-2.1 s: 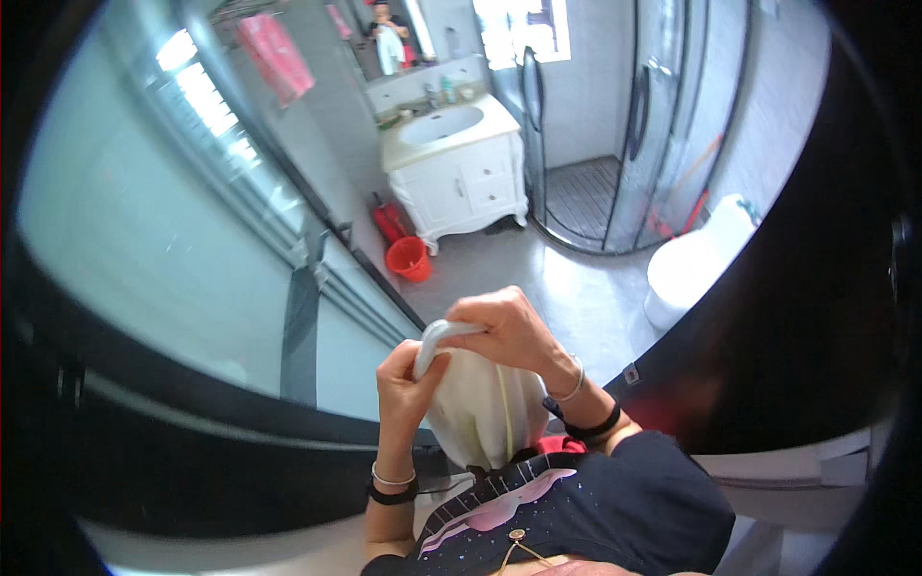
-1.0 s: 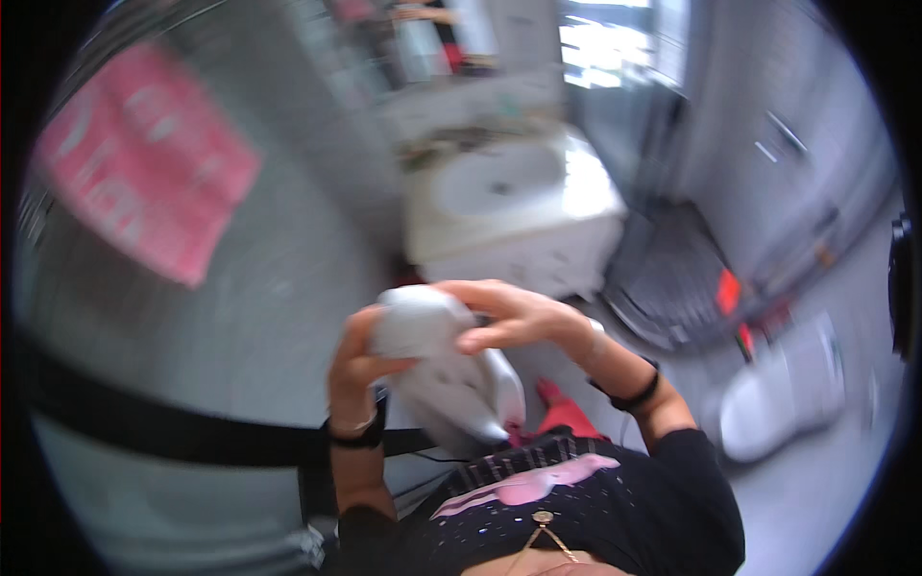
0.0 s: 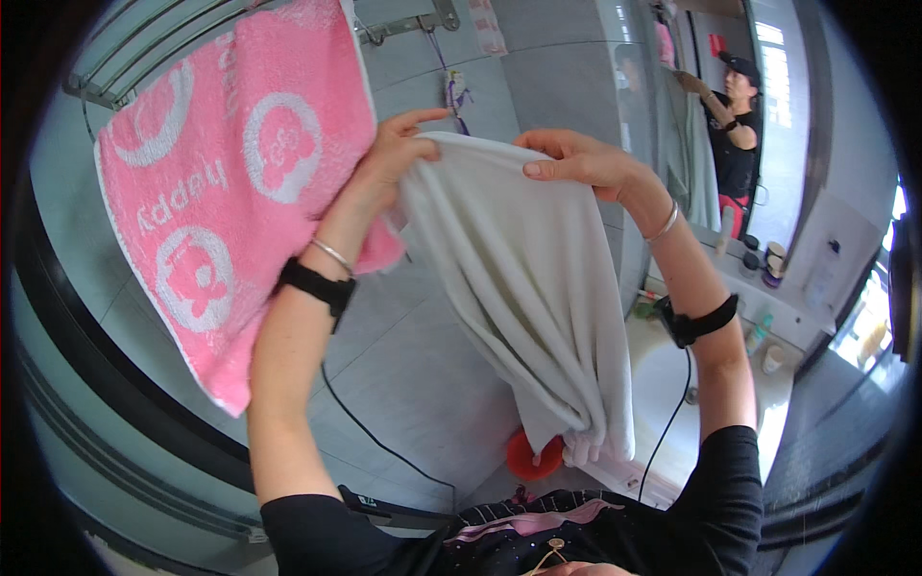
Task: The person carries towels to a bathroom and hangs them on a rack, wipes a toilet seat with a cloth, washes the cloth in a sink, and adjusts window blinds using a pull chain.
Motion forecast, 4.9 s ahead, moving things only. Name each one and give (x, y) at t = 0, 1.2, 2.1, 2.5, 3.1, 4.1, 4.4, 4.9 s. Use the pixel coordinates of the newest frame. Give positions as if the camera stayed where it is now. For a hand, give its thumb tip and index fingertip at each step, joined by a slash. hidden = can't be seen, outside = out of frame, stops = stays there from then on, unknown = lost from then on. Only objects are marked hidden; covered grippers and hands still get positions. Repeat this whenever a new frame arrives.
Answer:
white towel: (526, 288) (360, 257) (423, 291) (459, 245) stops
left hand: (430, 150)/(441, 118) (145, 280)/(136, 265) (353, 379)/(338, 369) (493, 475)/(497, 458) outside outside outside outside
right hand: (525, 162)/(520, 161) (426, 39)/(422, 43) (495, 343)/(484, 328) (604, 532)/(617, 515) outside outside unknown

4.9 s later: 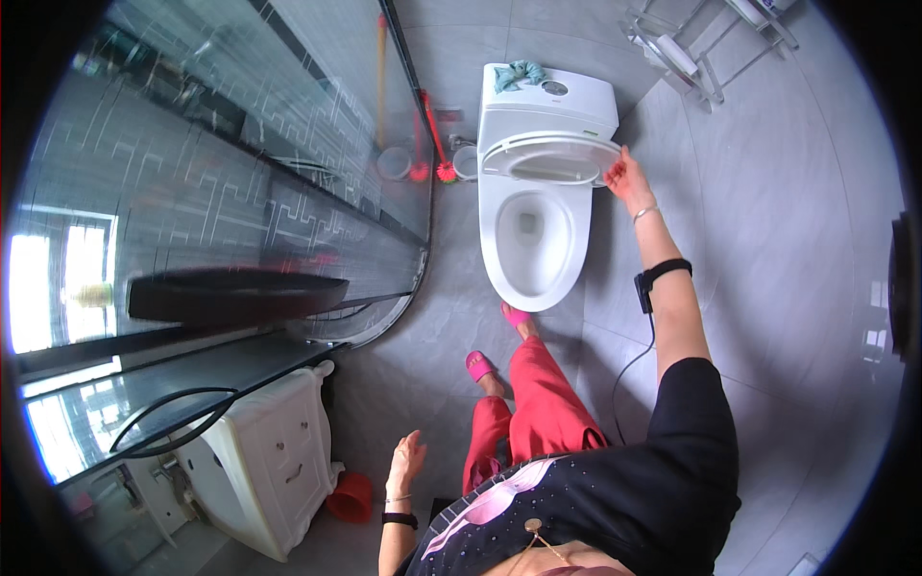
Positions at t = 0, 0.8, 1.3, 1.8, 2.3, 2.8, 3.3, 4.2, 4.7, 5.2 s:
teal cleaning cloth: (517, 75) (517, 75) (517, 75) (517, 75) (517, 75) (517, 75) (505, 39) (486, 139) (513, 183) (619, 113)
white toilet lid and seat: (550, 157) (552, 117) stops
left hand: (423, 447)/(417, 431) (463, 386)/(452, 374) (460, 397)/(450, 389) (472, 417)/(464, 408) (473, 382)/(464, 374) (472, 375)/(463, 367) (485, 393)/(476, 387) (466, 356)/(462, 345) (502, 310)/(497, 295) (481, 321)/(476, 307)
right hand: (623, 145)/(620, 161) (607, 84)/(608, 98) (593, 142)/(590, 152) (569, 226)/(569, 214) (562, 230)/(558, 226) (519, 59)/(499, 50) (522, 36)/(521, 30) (492, 145)/(491, 145) (523, 185)/(523, 186) (634, 121)/(631, 111)

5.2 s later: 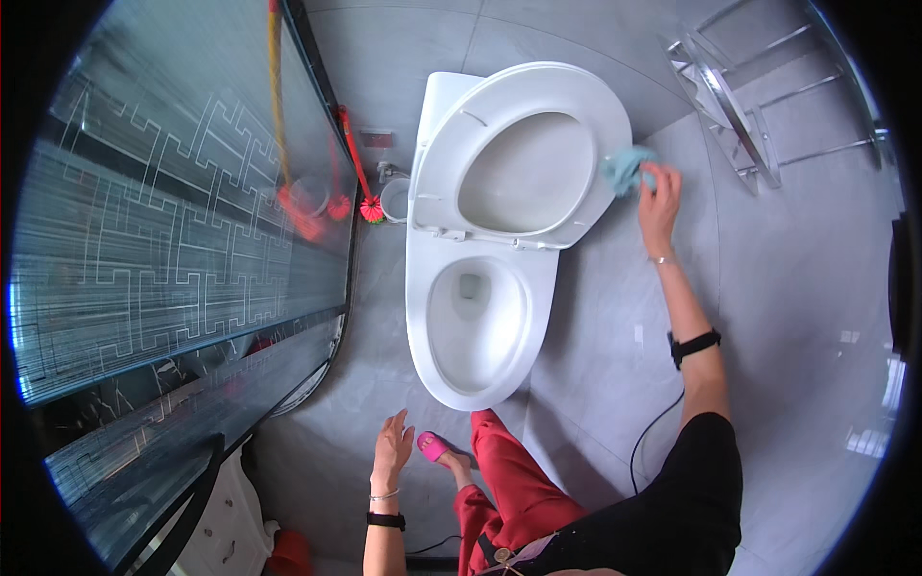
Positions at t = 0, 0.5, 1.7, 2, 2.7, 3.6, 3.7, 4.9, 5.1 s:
teal cleaning cloth: (628, 170) (559, 262) (481, 396) (529, 273) (527, 265) (534, 242) (526, 237) (576, 267) (567, 280)
white toilet lid and seat: (523, 158) (523, 158) (523, 158) (523, 158) (539, 155) (492, 328) (494, 329) (538, 179) (545, 153)
left hand: (409, 430)/(403, 412) (447, 423)/(444, 405) (427, 430)/(419, 415) (416, 433)/(412, 417) (524, 136)/(491, 81) (469, 421)/(480, 407) (466, 424)/(479, 410) (506, 155)/(499, 110) (515, 158)/(510, 96)
right hand: (644, 182)/(644, 168) (561, 270)/(560, 258) (489, 405)/(484, 406) (546, 285)/(539, 276) (499, 263)/(517, 261) (512, 231)/(513, 232) (492, 229)/(493, 230) (593, 241)/(597, 240) (571, 276)/(576, 274)

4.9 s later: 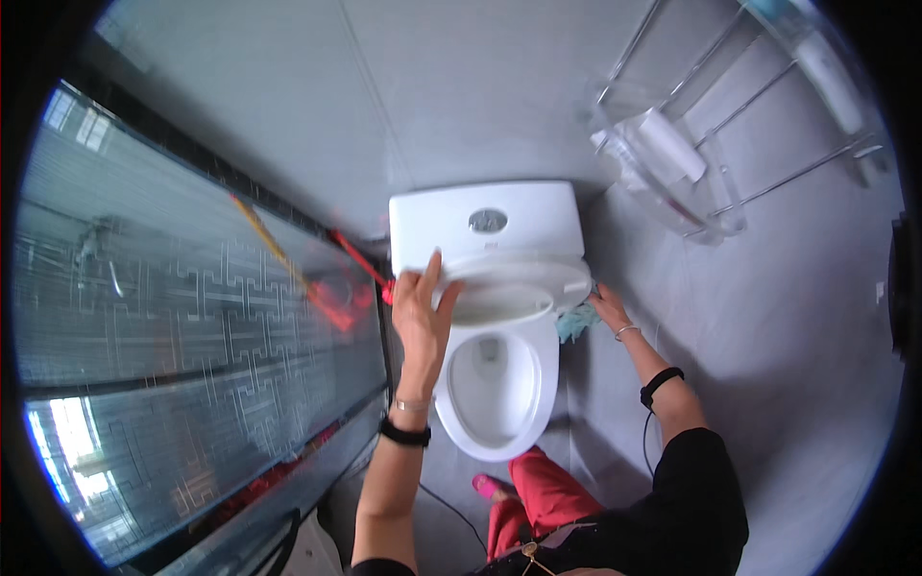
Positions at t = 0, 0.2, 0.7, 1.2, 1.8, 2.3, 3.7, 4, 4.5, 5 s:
teal cleaning cloth: (576, 321) (575, 328) (439, 345) (543, 403) (423, 494) outside outside outside (240, 569) (237, 567)
white toilet lid and seat: (497, 288) (501, 259) (497, 270) (497, 270) (497, 270) (497, 270) (497, 270) hidden hidden hidden
left hand: (456, 289)/(437, 255) (468, 283)/(445, 235) (462, 445)/(450, 427) (457, 545)/(447, 534) outside outside outside outside (234, 573)/(236, 568) (233, 573)/(234, 566)
right hand: (588, 294)/(593, 290) (578, 324)/(583, 321) (444, 361)/(439, 347) (549, 427)/(547, 423) (425, 490)/(420, 489) outside outside outside (237, 570)/(239, 564) (231, 565)/(230, 557)

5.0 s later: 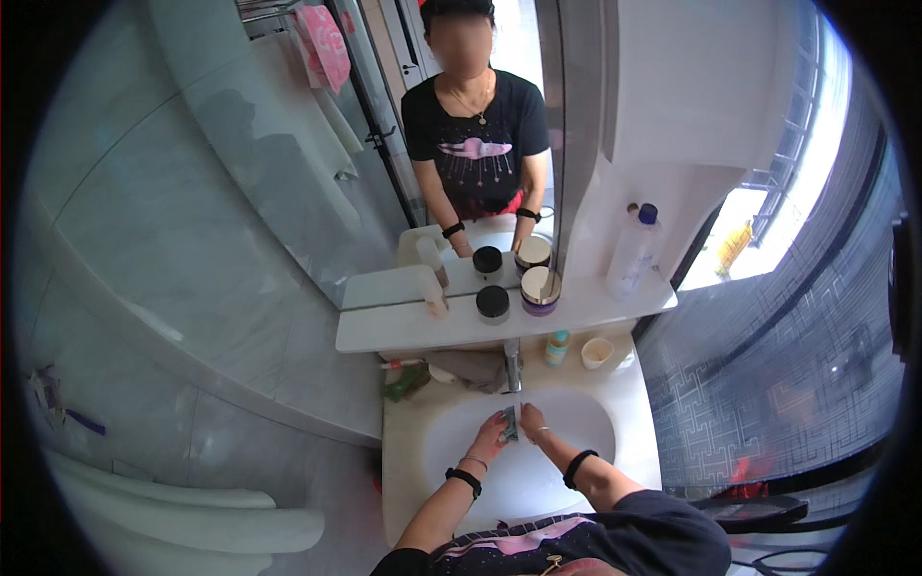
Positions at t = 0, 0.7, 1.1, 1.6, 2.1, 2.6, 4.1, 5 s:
teal cleaning cloth: (509, 423) (499, 441) (509, 431) (504, 433) (542, 418) (474, 430) (503, 446) (525, 456)
left hand: (503, 420)/(505, 416) (492, 421)/(497, 417) (504, 425)/(508, 422) (499, 423)/(504, 423) (482, 459)/(477, 449) (463, 466)/(461, 459) (514, 444)/(504, 442) (522, 438)/(521, 436)
right hand: (505, 411)/(515, 408) (487, 424)/(496, 426) (505, 411)/(514, 413) (498, 412)/(507, 418) (557, 428)/(557, 426) (476, 448)/(471, 446) (495, 371)/(492, 340) (533, 433)/(520, 436)

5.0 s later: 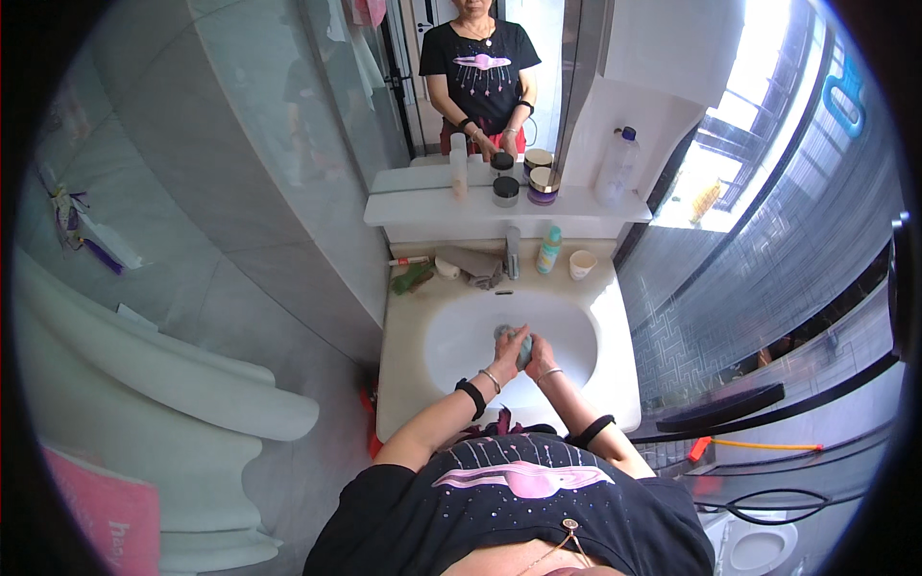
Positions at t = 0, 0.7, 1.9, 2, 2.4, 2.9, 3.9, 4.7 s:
teal cleaning cloth: (523, 350) (512, 344) hidden hidden hidden hidden outside (736, 565)
left hand: (524, 329)/(522, 329) (512, 326)/(514, 322) (536, 368)/(531, 374) (536, 366)/(532, 371) (530, 368)/(525, 371) (565, 379)/(556, 383) (705, 572)/(699, 570) (744, 566)/(740, 566)
right hand: (532, 329)/(519, 332) (518, 340)/(511, 333) (494, 395)/(494, 393) (491, 393)/(487, 390) (485, 389)/(476, 383) (529, 402)/(525, 393) outside (729, 569)/(731, 563)

